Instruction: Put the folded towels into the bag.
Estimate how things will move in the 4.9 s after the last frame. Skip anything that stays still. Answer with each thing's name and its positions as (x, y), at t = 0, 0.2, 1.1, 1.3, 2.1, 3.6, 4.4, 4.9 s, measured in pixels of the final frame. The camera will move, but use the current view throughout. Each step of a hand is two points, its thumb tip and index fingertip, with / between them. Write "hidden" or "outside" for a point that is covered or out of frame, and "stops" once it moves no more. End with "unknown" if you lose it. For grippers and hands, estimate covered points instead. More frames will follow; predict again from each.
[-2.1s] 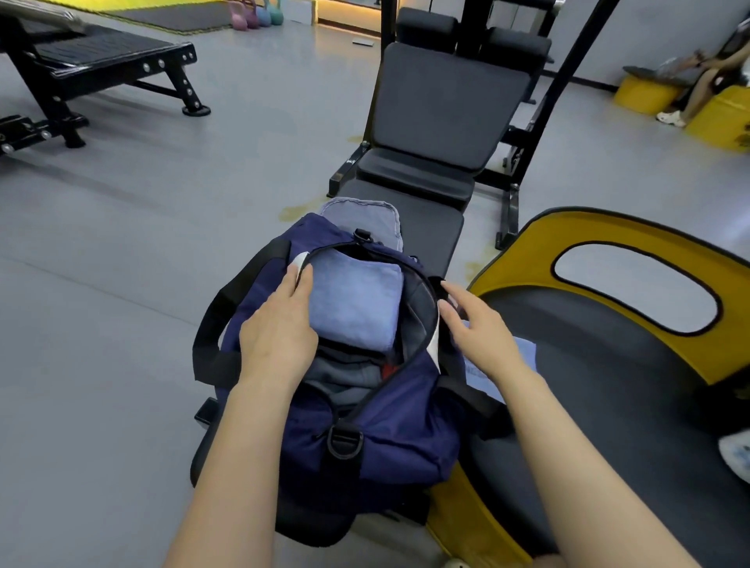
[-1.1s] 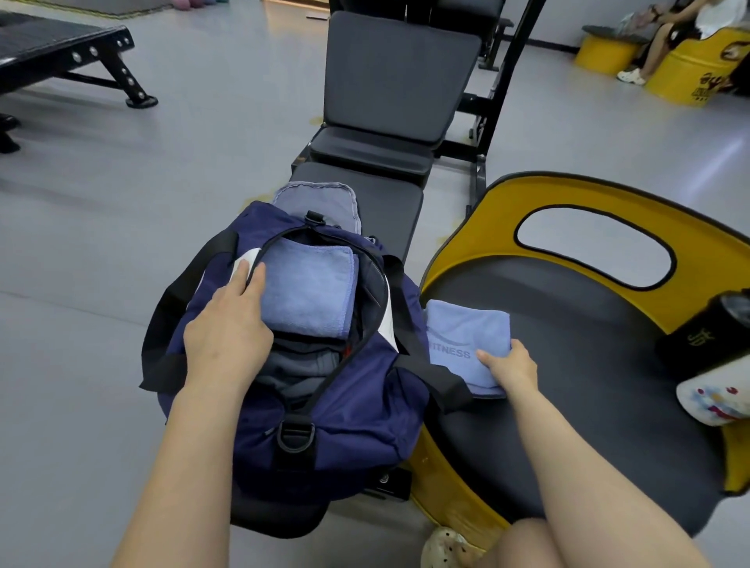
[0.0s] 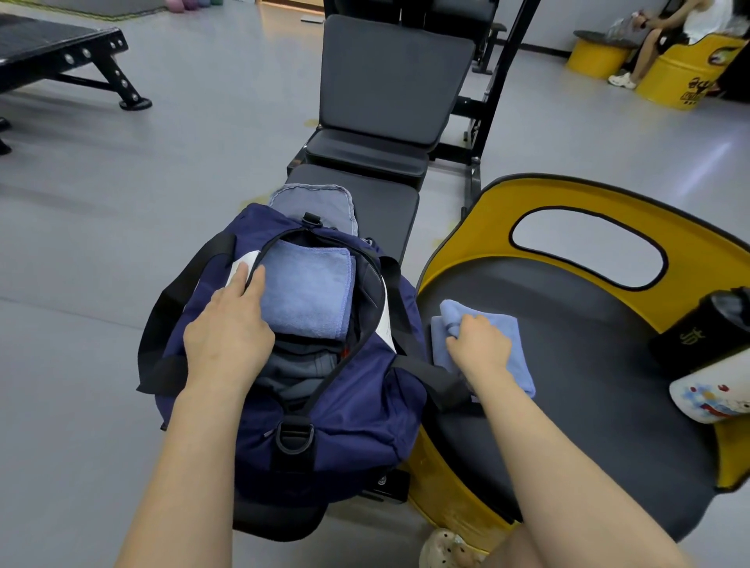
blue folded towel with FITNESS print: (486, 345) (471, 339) (466, 342) (464, 342) (415, 242) (278, 276) (294, 285) (303, 290)
left hand: (239, 313)/(253, 257) (239, 312)/(253, 256) (239, 311)/(253, 257) (235, 310)/(249, 255) (221, 299)/(231, 245) (193, 286)/(202, 224) (236, 306)/(245, 247) (242, 307)/(252, 255)
right hand: (462, 333)/(466, 332) (447, 318)/(456, 320) (466, 337)/(478, 353) (465, 334)/(476, 350) (420, 234)/(437, 225) (226, 320)/(232, 262) (289, 291)/(300, 252) (442, 296)/(444, 282)

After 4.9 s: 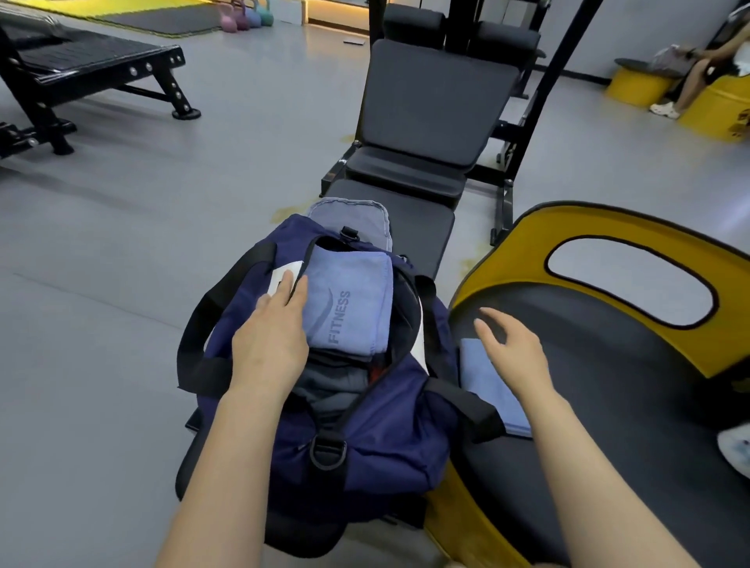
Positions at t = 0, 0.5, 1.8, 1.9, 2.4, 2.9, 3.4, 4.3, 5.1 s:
plain blue folded towel: (495, 386) (513, 384) (495, 375) (494, 374) (494, 334) (422, 248) (306, 265) (332, 282) (328, 291)
left hand: (282, 316)/(295, 266) (282, 316)/(297, 268) (285, 314)/(297, 267) (285, 314)/(297, 267) (272, 317)/(292, 259) (272, 317)/(289, 253) (251, 315)/(257, 247) (273, 296)/(284, 226) (260, 293)/(267, 226)
right hand: (479, 320)/(480, 306) (453, 379)/(484, 365) (492, 364)/(509, 361) (493, 364)/(505, 357) (493, 330)/(494, 320) (426, 257)/(423, 225) (331, 291)/(333, 282) (293, 305)/(278, 292) (298, 296)/(293, 264)

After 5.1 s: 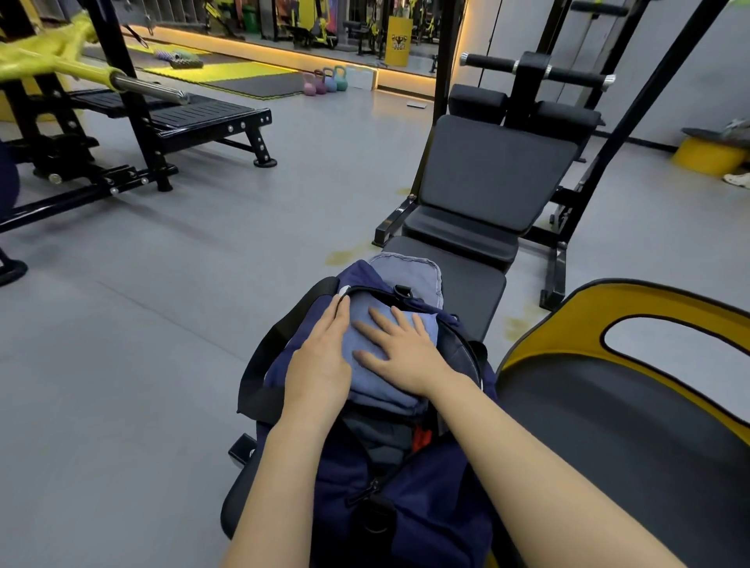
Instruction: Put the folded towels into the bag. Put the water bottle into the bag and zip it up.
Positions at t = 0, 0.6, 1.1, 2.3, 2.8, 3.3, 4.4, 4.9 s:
navy duffel bag: (377, 427) (391, 436) (424, 458) outside outside outside outside outside
left hand: (327, 343)/(340, 285) (339, 323)/(353, 293) (418, 307)/(447, 279) outside outside outside outside outside
right hand: (357, 348)/(354, 317) (483, 348)/(480, 362) (523, 328)/(538, 349) outside outside outside outside outside

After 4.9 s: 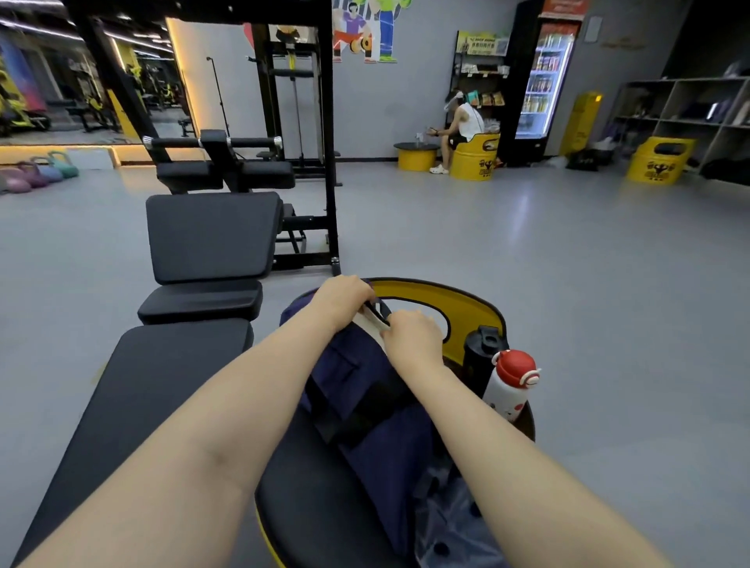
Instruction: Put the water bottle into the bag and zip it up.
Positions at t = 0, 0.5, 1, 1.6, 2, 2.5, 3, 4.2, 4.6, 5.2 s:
navy duffel bag: (375, 410) (368, 422) (388, 417) (388, 417) (388, 417) (388, 417) (396, 411) (391, 407) (394, 407) (395, 401)
white water bottle with red lid: (510, 386) (510, 386) (510, 386) (502, 395) (495, 399) (510, 425) (540, 466) (483, 465) (460, 466) (447, 459)
left hand: (351, 301)/(368, 299) (351, 357)/(374, 319) (375, 360)/(390, 329) (422, 458)/(443, 400) (401, 497)/(431, 460) (428, 481)/(424, 442) (439, 415)/(430, 414) (438, 424)/(433, 417) (447, 396)/(438, 395) (449, 384)/(443, 384)
right hand: (391, 321)/(393, 327) (368, 366)/(376, 339) (393, 365)/(399, 343) (496, 382)/(523, 352) (482, 395)/(508, 365) (503, 427)/(534, 388) (539, 486)/(576, 435) (476, 483)/(503, 429) (454, 473)/(468, 421) (443, 446)/(452, 415)

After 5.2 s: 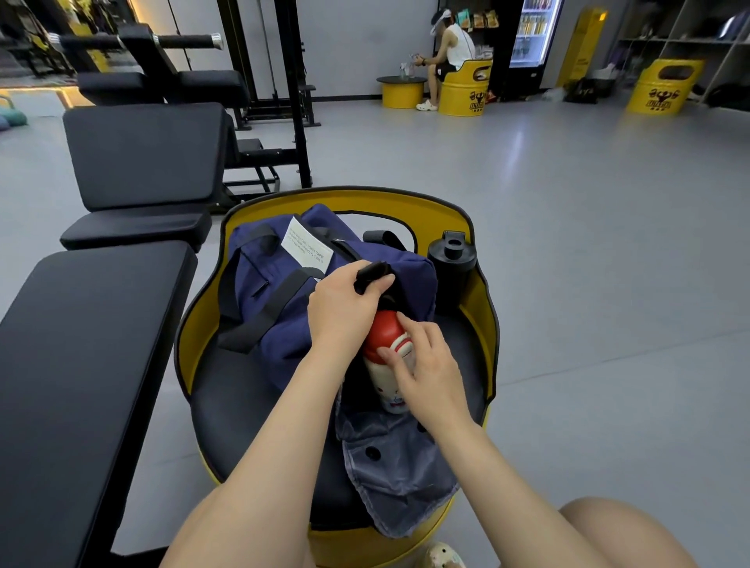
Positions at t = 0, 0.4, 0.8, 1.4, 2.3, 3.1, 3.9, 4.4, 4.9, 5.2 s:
navy duffel bag: (328, 299) (331, 298) (333, 300) (329, 304) (333, 303) (340, 301) stops
white water bottle with red lid: (390, 361) (397, 361) (396, 363) (398, 370) (401, 370) (404, 358) stops
black shaker bottle: (450, 267) (450, 267) (450, 267) (450, 267) (450, 267) (450, 267) (450, 267) (447, 258) (460, 275) (480, 303)
left hand: (385, 268)/(380, 272) (397, 274)/(389, 270) (398, 284)/(391, 280) (374, 312)/(367, 307) (388, 316)/(379, 319) (400, 325)/(395, 318) (413, 327)/(408, 300) (411, 333)/(413, 306) (408, 335)/(410, 301) (396, 354)/(400, 303)
right hand: (381, 344)/(396, 312) (380, 317)/(443, 288) (378, 318)/(412, 298) (389, 336)/(408, 320) (391, 336)/(416, 317) (393, 362)/(417, 331) (461, 287)/(470, 272) (435, 247)/(452, 230) (462, 260)/(471, 247) (486, 283)/(496, 266)

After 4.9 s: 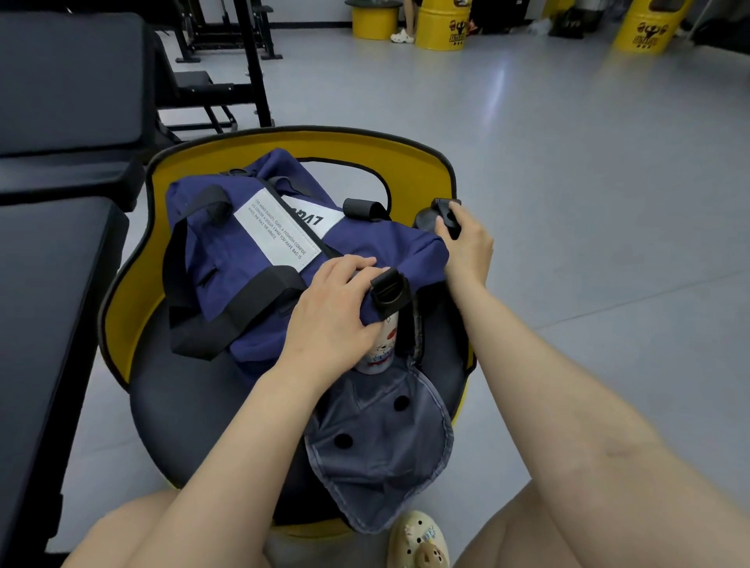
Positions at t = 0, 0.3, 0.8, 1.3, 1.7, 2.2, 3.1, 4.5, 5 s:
navy duffel bag: (299, 267) (296, 275) (290, 288) (288, 285) (281, 285) (279, 283) (273, 288) (271, 287) (224, 327)
black shaker bottle: (439, 234) (466, 274) (476, 385) (379, 393) (331, 397) (319, 396) (327, 389) (311, 398) (296, 429)
left hand: (377, 313)/(380, 270) (364, 336)/(366, 274) (318, 381)/(315, 352) (317, 353)/(307, 349) (299, 338)/(290, 340) (296, 332)/(292, 326) (302, 355)/(294, 353) (284, 399)/(280, 367) (216, 336)/(212, 264)
right hand: (442, 217)/(452, 201) (471, 246)/(483, 224) (491, 337)/(505, 300) (410, 357)/(425, 317) (352, 378)/(364, 337) (337, 379)/(334, 334) (314, 385)/(352, 329) (335, 392)/(363, 338) (297, 297)/(328, 221)

